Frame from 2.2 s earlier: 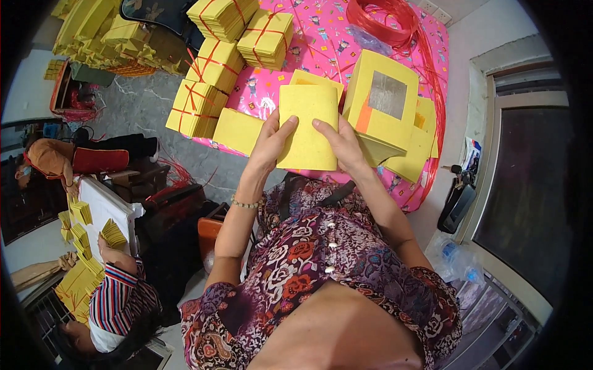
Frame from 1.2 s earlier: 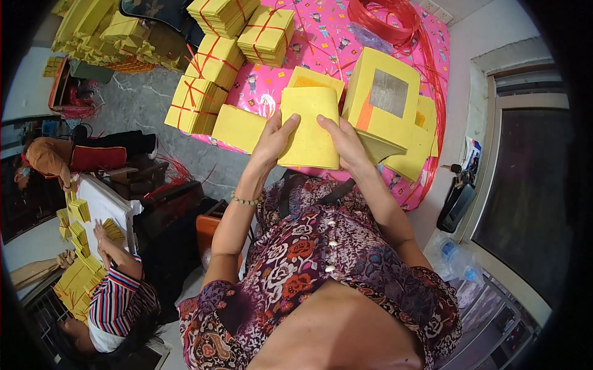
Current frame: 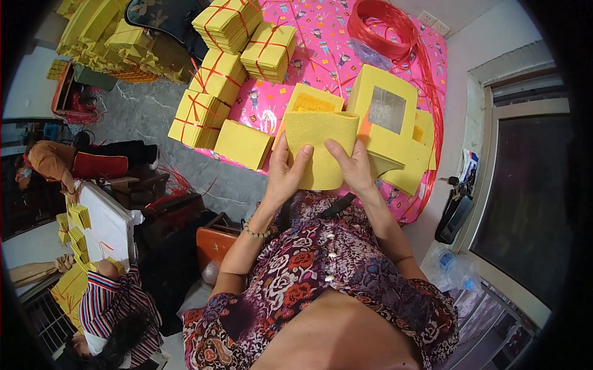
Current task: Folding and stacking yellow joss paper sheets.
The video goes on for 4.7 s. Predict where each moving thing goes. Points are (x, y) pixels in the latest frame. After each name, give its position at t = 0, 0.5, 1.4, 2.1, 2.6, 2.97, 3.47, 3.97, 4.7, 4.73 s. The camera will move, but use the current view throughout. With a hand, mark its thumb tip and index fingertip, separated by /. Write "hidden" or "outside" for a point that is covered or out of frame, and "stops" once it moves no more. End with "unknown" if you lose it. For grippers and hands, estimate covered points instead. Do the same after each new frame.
folded yellow joss paper sheets: (318, 148) (321, 148) (319, 161) (300, 164) (289, 163) (271, 161) (250, 163) (240, 144) stops
yellow joss paper sheets with gold foil: (314, 101) (314, 101) (314, 101) (314, 101) (314, 101) (314, 101) (314, 101) (314, 101) (296, 117) (298, 117)
left hand: (310, 146)/(303, 126) (310, 150)/(301, 126) (301, 147)/(297, 129) (283, 150)/(282, 136) (275, 153)/(274, 140) (258, 156)/(256, 147) (240, 166)/(238, 158) (232, 147)/(229, 143) (236, 150)/(227, 156) (236, 151)/(227, 157)
right hand: (329, 142)/(324, 131) (327, 147)/(326, 131) (336, 130)/(333, 131) (318, 154)/(314, 155) (305, 167)/(304, 165) (298, 178)/(299, 179) (298, 173)/(299, 167) (311, 167)/(315, 147) (312, 158)/(315, 155) (313, 157)/(316, 154)

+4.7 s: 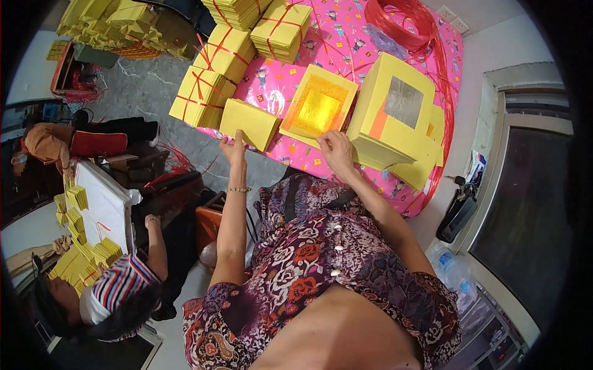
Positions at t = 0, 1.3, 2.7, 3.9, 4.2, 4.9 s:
yellow joss paper sheets with gold foil: (320, 107) (323, 112) (333, 109) (353, 152) (356, 164) (328, 159)
left hand: (239, 131)/(229, 137) (281, 131)/(285, 128) (293, 119)/(294, 106) (308, 135)/(290, 103) (311, 138)/(299, 108) (308, 123)/(300, 103)
right hand: (320, 142)/(323, 139) (315, 147)/(320, 136) (315, 131)/(334, 106) (319, 138)/(317, 120) (320, 138)/(319, 121) (321, 124)/(319, 112)

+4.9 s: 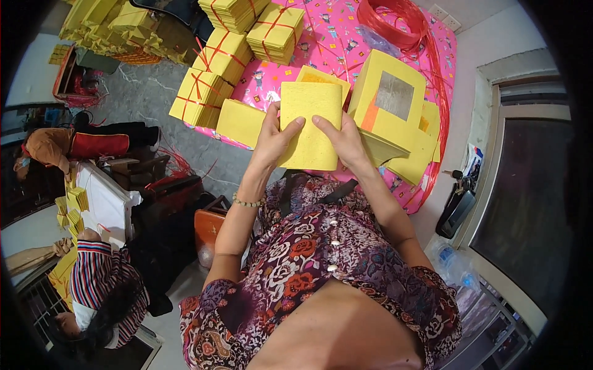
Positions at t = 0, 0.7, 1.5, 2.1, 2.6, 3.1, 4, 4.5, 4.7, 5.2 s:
yellow joss paper sheets with gold foil: (309, 125) (312, 122) (303, 148) (312, 124) (345, 131) (360, 129) (379, 122) (386, 122) stops
left hand: (303, 118)/(295, 100) (305, 128)/(292, 100) (312, 150)/(299, 112) (304, 142)/(287, 107) (307, 123)/(300, 96) (316, 87)/(322, 79) (357, 95)/(367, 85) (365, 89)/(373, 85) (361, 88)/(368, 89) (366, 89)/(369, 91)
right hand: (315, 118)/(314, 108) (314, 133)/(320, 107) (319, 156)/(310, 147) (314, 139)/(324, 112) (380, 110)/(349, 107) (396, 126)/(383, 118) (402, 129)/(394, 118) (410, 130)/(403, 117) (413, 130)/(408, 118) (415, 126)/(414, 118)

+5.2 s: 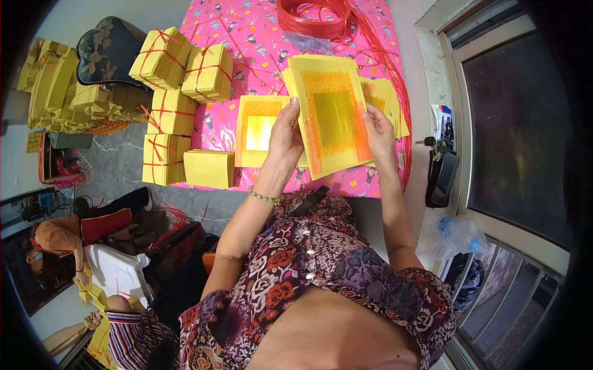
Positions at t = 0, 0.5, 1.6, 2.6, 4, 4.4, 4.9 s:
yellow joss paper sheets with gold foil: (332, 117) (347, 117) (332, 120) (332, 117) (331, 120) (347, 91) (335, 98)
left hand: (296, 99)/(303, 99) (316, 100)/(326, 97) (240, 115)/(233, 99) (218, 134)/(216, 124) (314, 118)/(294, 105) (339, 141)/(301, 93) (299, 119)/(301, 102)
right hand: (363, 113)/(360, 104) (370, 116)/(367, 109) (366, 109)/(366, 104) (332, 155)/(338, 155) (370, 132)/(375, 127) (378, 119)/(384, 111) (383, 81)/(391, 71)

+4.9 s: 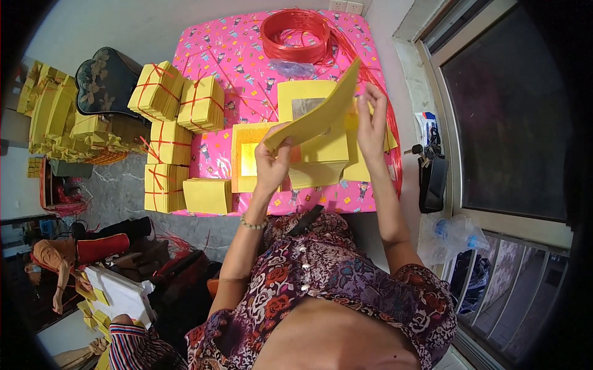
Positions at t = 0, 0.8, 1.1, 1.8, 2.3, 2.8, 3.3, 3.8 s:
yellow joss paper sheets with gold foil: (320, 118) (316, 138) (315, 141) (315, 141) (314, 147) (316, 160) (296, 146) (293, 147)
left hand: (289, 141)/(289, 125) (286, 143)/(270, 127) (284, 139)/(271, 125) (286, 142)/(276, 128) (290, 138)/(280, 118) (311, 155)/(306, 130) (274, 135)/(280, 134) (273, 140)/(276, 131)
right hand: (362, 97)/(369, 86) (381, 116)/(355, 112) (385, 113)/(355, 109) (385, 118)/(359, 113) (363, 109)/(340, 116) (330, 123)/(311, 120) (306, 140)/(305, 129) (302, 145)/(302, 128)

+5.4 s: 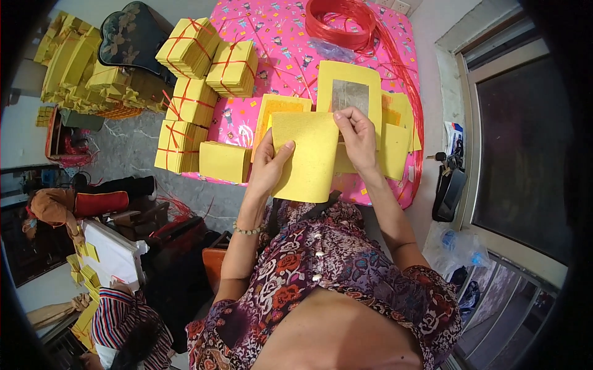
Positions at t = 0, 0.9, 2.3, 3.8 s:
yellow joss paper sheets with gold foil: (304, 155) (262, 181) (222, 168) (226, 160)
left hand: (292, 141)/(291, 122) (248, 174)/(245, 159) (215, 173)/(212, 169) (248, 178)/(245, 177)
right hand: (335, 116)/(332, 121) (278, 177)/(278, 177) (242, 155)/(245, 152) (289, 162)/(293, 160)

